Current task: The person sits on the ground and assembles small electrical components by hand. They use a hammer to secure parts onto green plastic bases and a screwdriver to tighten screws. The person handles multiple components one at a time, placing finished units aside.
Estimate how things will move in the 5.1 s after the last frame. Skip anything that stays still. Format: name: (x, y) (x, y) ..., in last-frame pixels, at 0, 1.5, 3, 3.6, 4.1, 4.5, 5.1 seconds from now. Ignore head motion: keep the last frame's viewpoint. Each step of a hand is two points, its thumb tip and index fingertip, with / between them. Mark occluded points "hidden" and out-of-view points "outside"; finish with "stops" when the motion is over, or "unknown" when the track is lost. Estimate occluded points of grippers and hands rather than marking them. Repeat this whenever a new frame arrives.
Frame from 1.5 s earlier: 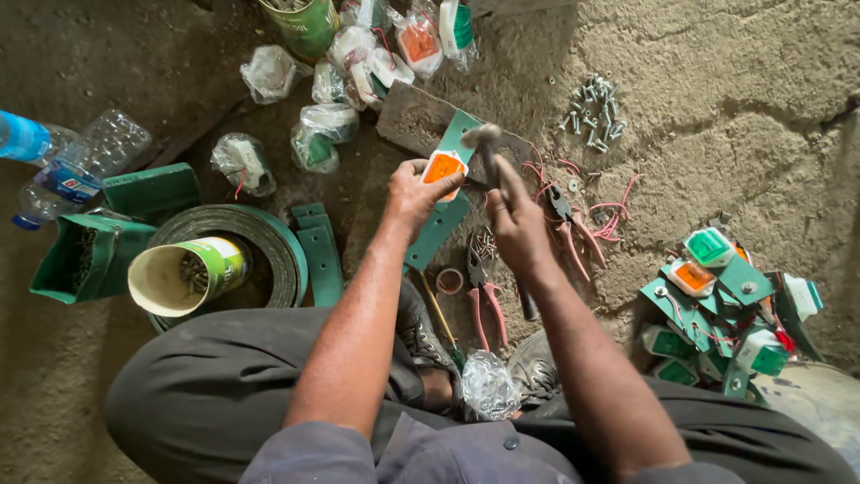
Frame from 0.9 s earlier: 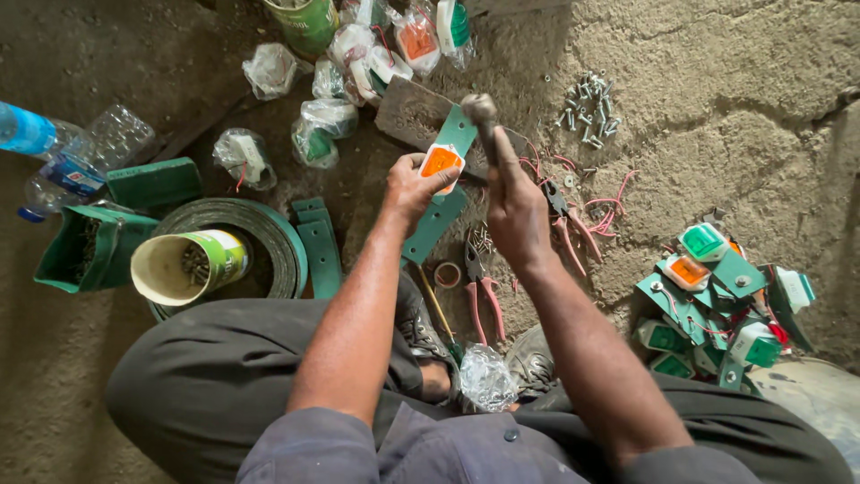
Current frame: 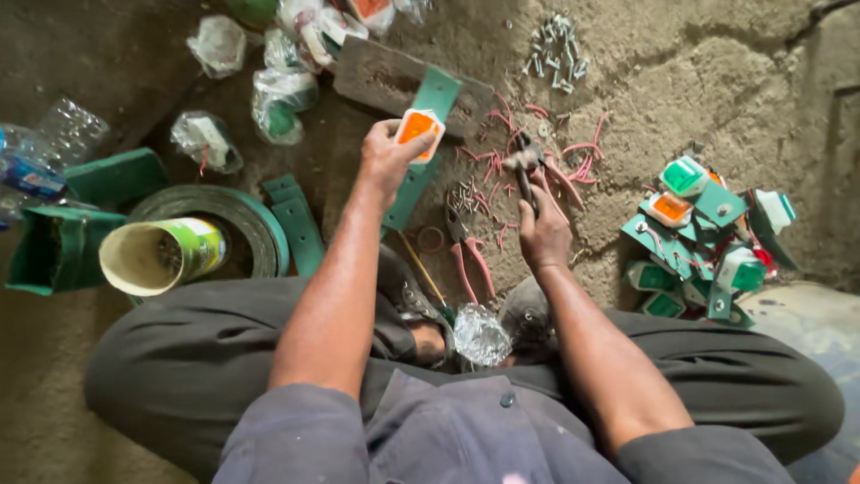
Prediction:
small hammer: (527, 188) (536, 216) (556, 232) stops
orange marker light on green base: (425, 124) (464, 273) stops
green and white marker light: (285, 89) (299, 92) (457, 161) (454, 190) (395, 188) (390, 214) (401, 200)
green plastic base strip: (410, 192) (410, 192) (410, 192) (410, 192) (410, 192) (429, 178) (417, 165)
clear plastic wrapper: (285, 89) (300, 92) (368, 245) stops
left hand: (434, 133)/(413, 122) (293, 104)/(276, 83) (433, 189)/(433, 171) (457, 199)/(452, 200) (405, 166)/(402, 169) (404, 184)/(402, 177) (402, 167)/(403, 156)
right hand: (523, 200)/(531, 182) (530, 207)/(532, 185) (491, 190)/(464, 146) (464, 211)/(438, 162) (433, 188)/(445, 187) (421, 199)/(431, 204) (425, 195)/(431, 184)

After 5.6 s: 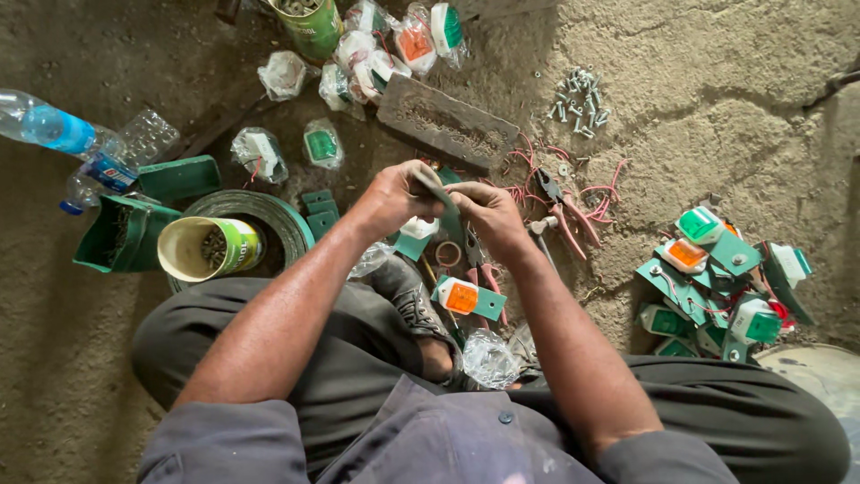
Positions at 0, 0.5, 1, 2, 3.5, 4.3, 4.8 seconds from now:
green and white marker light: (419, 226) (432, 218) (431, 175) (445, 155) (456, 166) stops
green plastic base strip: (442, 202) (443, 201) (448, 162) (455, 125) (460, 152) (457, 154) (465, 150)
left hand: (441, 208)/(437, 192) (450, 197)/(448, 188) (454, 200)/(427, 141) (463, 190)/(436, 127) (451, 177)/(455, 145) stops
right hand: (454, 197)/(444, 190) (470, 163)/(464, 166) (492, 150)/(488, 151) (482, 175)/(488, 150) (442, 206)/(482, 134) (439, 210)/(477, 134) (441, 206)/(475, 131)

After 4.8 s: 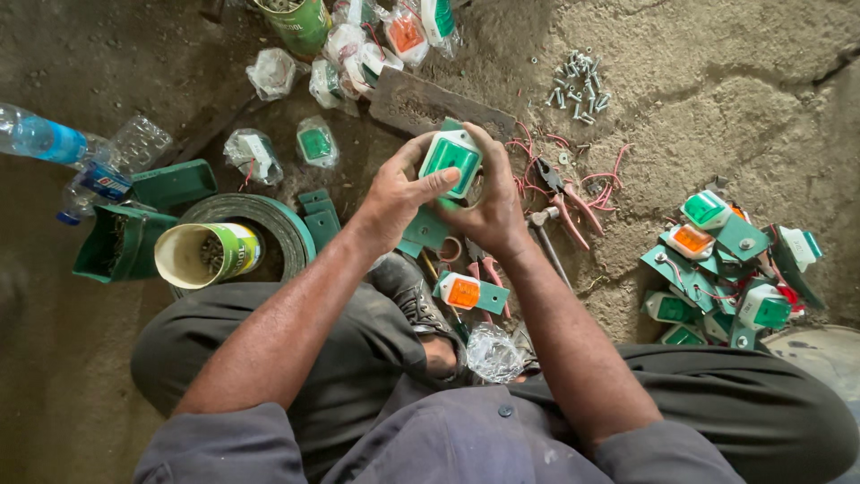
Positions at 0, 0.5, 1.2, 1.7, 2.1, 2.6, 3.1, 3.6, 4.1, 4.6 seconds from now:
small hammer: (550, 250) (550, 250) (550, 250) hidden hidden hidden (540, 243) (444, 148) (383, 123) (385, 127)
green and white marker light: (450, 164) (414, 143) (403, 145) (399, 148) (399, 149) (401, 146) (408, 144) (400, 144) stops
green plastic base strip: (447, 172) (409, 170) (398, 170) (390, 171) (391, 172) (394, 173) (401, 171) (393, 171) stops
left hand: (450, 172)/(448, 136) (418, 142)/(416, 128) (405, 148)/(393, 136) (399, 148)/(390, 138) (401, 150)/(392, 141) (404, 147)/(392, 140) (408, 144)/(398, 137) (403, 145)/(386, 139) stops
right hand: (436, 201)/(470, 121) (514, 193)/(513, 175) (486, 204)/(487, 203) (430, 123)/(425, 119) (410, 126)/(407, 122) (446, 120)/(448, 112) (537, 255)/(547, 253) (468, 164)/(466, 146) (432, 146)/(427, 109) (437, 149)/(432, 119)

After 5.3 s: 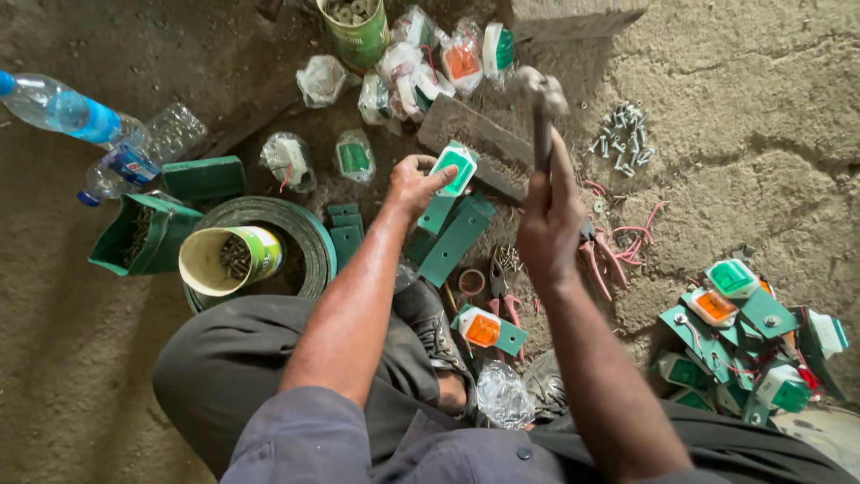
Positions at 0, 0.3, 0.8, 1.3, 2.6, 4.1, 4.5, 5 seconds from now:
small hammer: (543, 141) (511, 163) (535, 167) (566, 286) hidden (571, 284) (571, 284) hidden
green and white marker light: (453, 171) (453, 170) (453, 174) (456, 172) (496, 198) (455, 177) (456, 180) (459, 169)
green plastic base strip: (442, 195) (443, 193) (441, 198) (463, 195) (517, 171) (470, 156) (472, 158) (475, 147)
left hand: (455, 171)/(437, 164) (456, 170)/(438, 163) (455, 173)/(437, 164) (461, 171)/(453, 153) (504, 193)/(497, 170) (471, 186)/(455, 161) (474, 187)/(450, 164) (476, 183)/(445, 158)
right hand: (533, 179)/(538, 142) (515, 186)/(518, 153) (532, 197)/(540, 172) (557, 288)/(568, 273) (509, 219)/(503, 213) (510, 245)/(508, 235) (506, 235)/(511, 229) (487, 156)/(482, 151)

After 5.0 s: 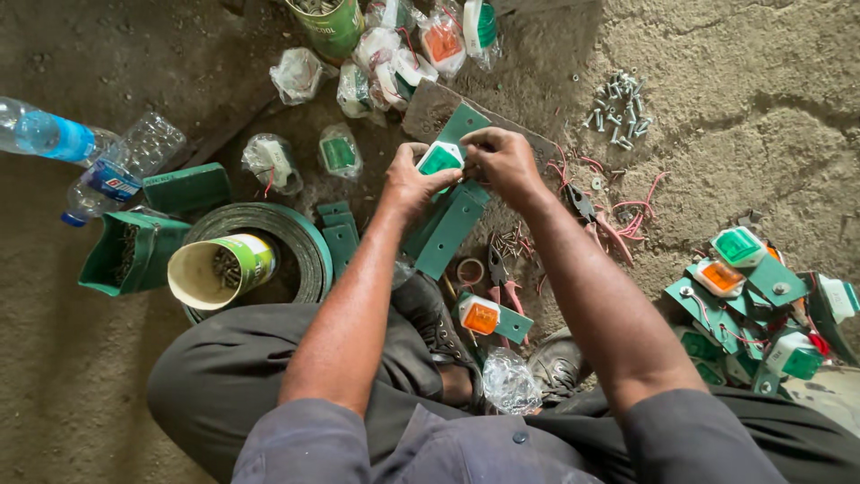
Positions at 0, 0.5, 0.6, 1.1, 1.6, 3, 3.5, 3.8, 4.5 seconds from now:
small hammer: hidden hidden hidden hidden (555, 264) (494, 130) (510, 131) (491, 143) (559, 252)
right hand: (467, 146)/(462, 141) (460, 146)/(455, 138) (459, 146)/(455, 138) (458, 151)/(458, 132) (550, 263)/(561, 271) (496, 155)/(500, 123) (506, 166)/(514, 130) (502, 156)/(505, 123) (552, 254)/(562, 242)

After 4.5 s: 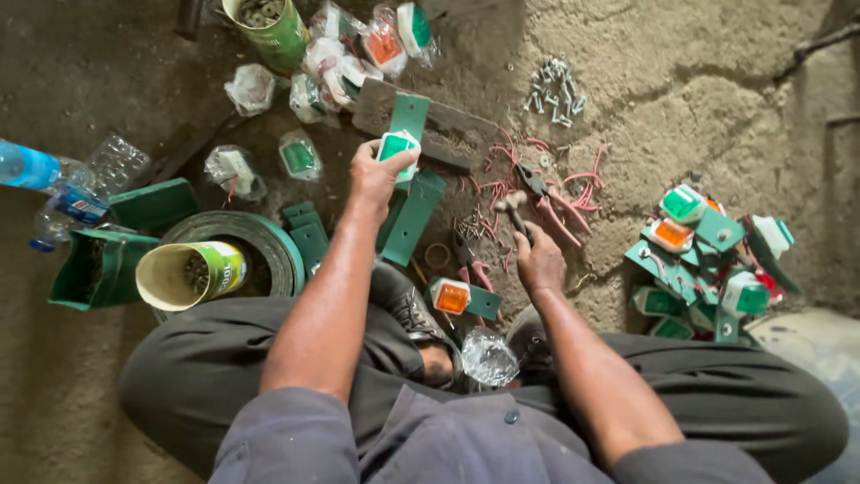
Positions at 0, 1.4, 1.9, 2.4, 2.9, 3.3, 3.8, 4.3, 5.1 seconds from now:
small hammer: (520, 229) (577, 265) stops
green and white marker light: (398, 153) (523, 188) (511, 197) (528, 183) (524, 184) (501, 160) (517, 143) (532, 133) (529, 135)
green plastic base strip: (406, 128) (536, 160) (520, 167) (539, 153) (535, 152) (513, 126) (528, 120) (549, 113) (541, 112)
long yellow screwdriver with green handle: (429, 285) (420, 291) (402, 270) (423, 258) (488, 206) (432, 278) (474, 232) (496, 226) (480, 216)
left hand: (416, 155)/(393, 143) (392, 249)/(389, 252) (395, 251)/(385, 249) (412, 232)/(406, 236) (481, 138)/(475, 116) (442, 286)/(437, 287) (432, 311)/(419, 270) (432, 299)/(413, 269) (408, 278)/(404, 252)
right hand: (516, 234)/(524, 221) (525, 169)/(518, 168) (512, 184)/(513, 164) (523, 167)/(524, 154) (510, 173)/(524, 153) (487, 157)/(507, 128) (493, 141)/(524, 119) (504, 132)/(545, 116) (499, 135)/(541, 119)

